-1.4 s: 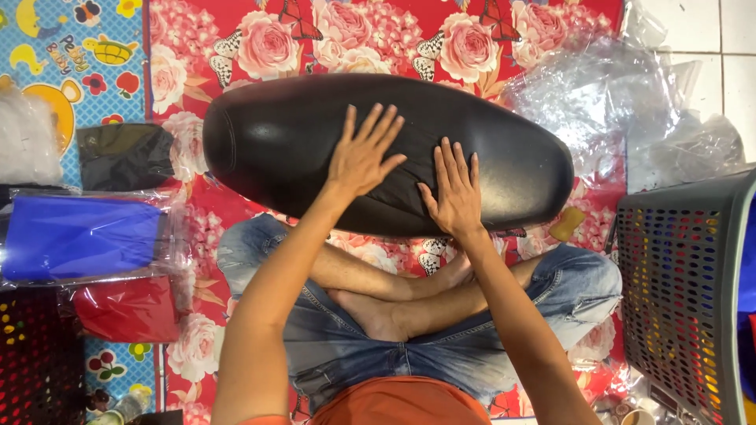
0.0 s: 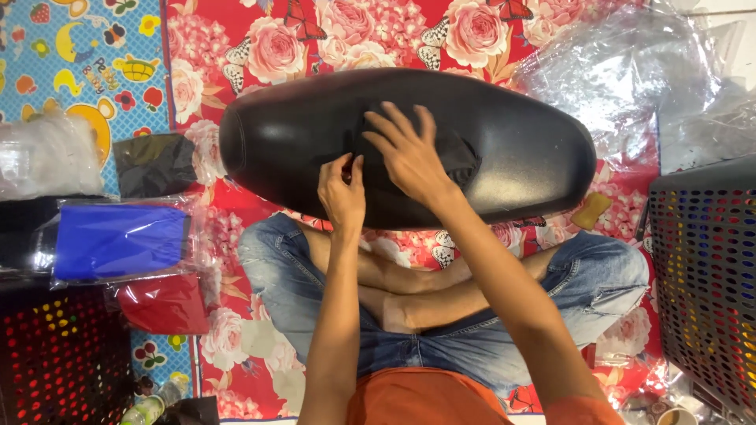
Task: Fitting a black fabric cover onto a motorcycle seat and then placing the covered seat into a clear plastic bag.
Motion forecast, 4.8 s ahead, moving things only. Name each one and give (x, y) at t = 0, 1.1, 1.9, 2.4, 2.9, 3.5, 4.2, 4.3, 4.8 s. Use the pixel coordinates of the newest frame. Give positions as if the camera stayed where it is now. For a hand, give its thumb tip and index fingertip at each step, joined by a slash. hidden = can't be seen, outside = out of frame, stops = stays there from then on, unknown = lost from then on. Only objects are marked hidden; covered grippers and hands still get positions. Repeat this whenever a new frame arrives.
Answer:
black fabric seat cover: (419, 156) (413, 151) (424, 153) (408, 155) (393, 163) (358, 165) (384, 164) (395, 165) (406, 160)
left hand: (363, 158)/(352, 156) (361, 161)/(352, 164) (369, 136)/(361, 135) (424, 217)/(401, 198) (343, 200)/(366, 194) (336, 217)/(342, 215) (348, 148)/(334, 135) (358, 137)/(344, 124) (399, 266)/(405, 223)
right hand: (385, 143)/(369, 135) (367, 118)/(367, 109) (383, 138)/(384, 114) (456, 192)/(474, 148) (405, 205)/(421, 184) (369, 210)/(372, 167) (440, 217)/(430, 205) (425, 239)/(415, 226) (422, 237)/(409, 230)

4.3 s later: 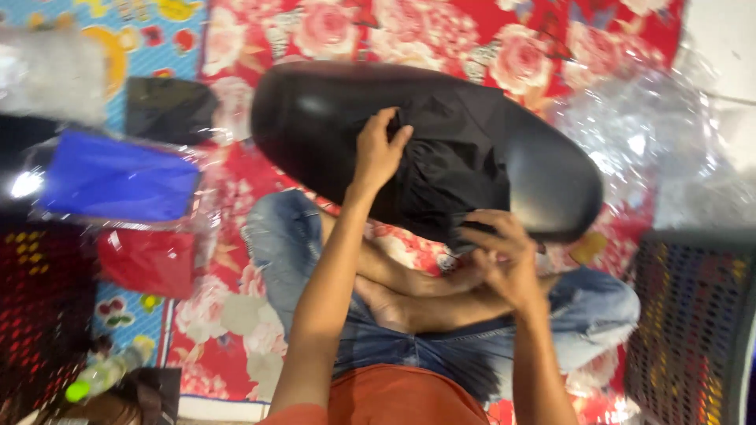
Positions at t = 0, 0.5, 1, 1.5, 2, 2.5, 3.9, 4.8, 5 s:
left hand: (409, 130)/(396, 113) (425, 267)/(442, 227) (417, 242)/(412, 217) (428, 234)/(405, 239) (435, 236)/(413, 204) (420, 187)/(405, 207) (414, 188)/(396, 181) (404, 190)/(391, 183) (398, 193)/(387, 185)
right hand: (470, 248)/(459, 232) (466, 246)/(454, 236) (469, 251)/(477, 231) (475, 241)/(478, 240) (475, 232)/(478, 237) (463, 224)/(472, 217) (430, 196)/(432, 190) (421, 186)/(420, 181) (426, 186)/(425, 180)

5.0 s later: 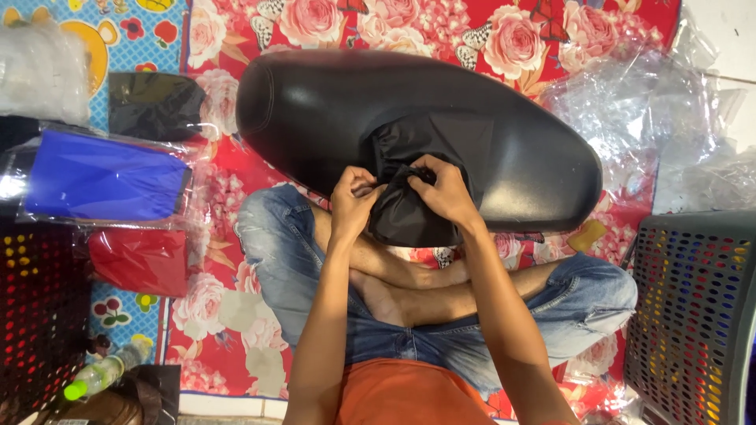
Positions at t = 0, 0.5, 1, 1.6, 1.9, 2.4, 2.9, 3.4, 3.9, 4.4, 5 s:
left hand: (385, 188)/(373, 180) (359, 192)/(362, 188) (384, 220)/(376, 218) (394, 211)/(389, 213) (392, 211)/(388, 206) (399, 221)/(383, 219) (371, 194)/(372, 195) (376, 203)/(379, 199) (395, 205)/(378, 217) (391, 205)/(378, 214) (402, 187)/(396, 192)
right hand: (412, 180)/(411, 174) (428, 186)/(426, 180) (408, 181)/(413, 174) (411, 172)/(414, 169) (411, 172)/(412, 175) (410, 174)/(410, 176) (409, 178)/(409, 180) (404, 179)/(403, 177) (402, 176)/(402, 175) (399, 181)/(404, 176) (440, 187)/(446, 178)

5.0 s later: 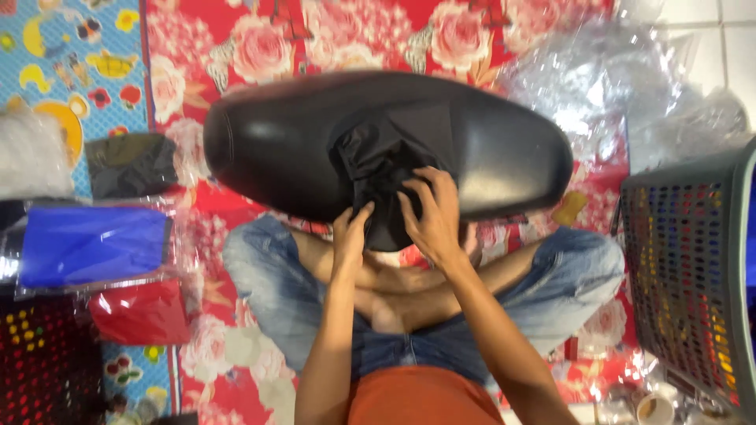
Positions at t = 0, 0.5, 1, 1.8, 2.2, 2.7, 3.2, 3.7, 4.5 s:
black fabric seat cover: (395, 171) (379, 146) (381, 139) (380, 161) (378, 160) (385, 151) (383, 148) (382, 151) (386, 154)
left hand: (373, 201)/(371, 207) (361, 185)/(354, 193) (357, 187)/(351, 194) (350, 173)/(352, 183) (368, 186)/(351, 168) (348, 139)/(337, 165) (350, 135)/(338, 166) (338, 130)/(340, 168) (361, 143)/(343, 152)
right hand: (401, 192)/(404, 183) (369, 171)/(370, 133) (349, 170)/(344, 132) (399, 206)/(386, 194) (395, 172)/(385, 174) (417, 136)/(428, 139) (417, 136)/(429, 131) (414, 132)/(430, 125) (425, 128)/(438, 124)

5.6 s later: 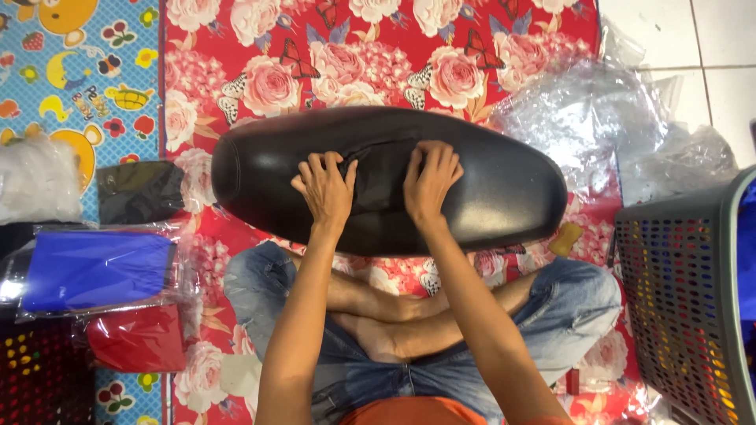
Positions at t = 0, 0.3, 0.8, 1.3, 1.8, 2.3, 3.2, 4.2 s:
black fabric seat cover: (384, 175) (385, 174) (390, 174) (391, 175) (394, 199) (398, 189) (420, 199) (392, 198)
left hand: (355, 162)/(338, 161) (354, 161)/(339, 161) (356, 159)/(339, 162) (380, 208)/(349, 195) (366, 267)/(342, 242) (391, 221)/(362, 203) (400, 218)/(379, 205) (311, 189)/(295, 193)
right hand: (417, 150)/(418, 146) (360, 189)/(364, 158) (428, 175)/(449, 159) (439, 190)/(440, 186) (445, 213)/(459, 205) (445, 210)/(451, 201) (398, 255)/(404, 248) (446, 232)/(444, 232)

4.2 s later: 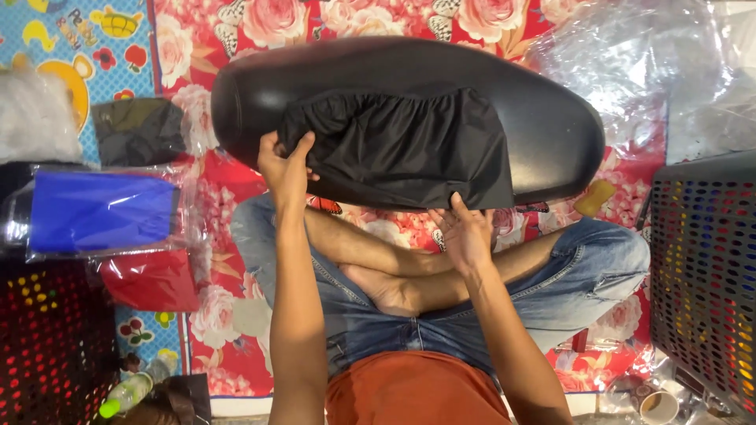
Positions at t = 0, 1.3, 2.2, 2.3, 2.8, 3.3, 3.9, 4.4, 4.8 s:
black fabric seat cover: (402, 148) (409, 145) (409, 147) (409, 147) (406, 138) (418, 116) (438, 122) (443, 122) (444, 119)
left hand: (312, 133)/(294, 137) (342, 169)/(330, 157) (307, 120)/(294, 128) (305, 119)/(290, 127) (287, 138)/(280, 147) (342, 207)/(341, 207) (401, 211)/(398, 215) (408, 203)/(407, 198) (412, 199)/(404, 194)
right hand: (459, 188)/(457, 189) (463, 175)/(457, 167) (430, 227)/(450, 228) (398, 234)/(420, 215) (389, 199)/(374, 179) (459, 183)/(436, 163) (425, 237)/(410, 216) (410, 246)/(401, 217) (437, 221)/(444, 204)

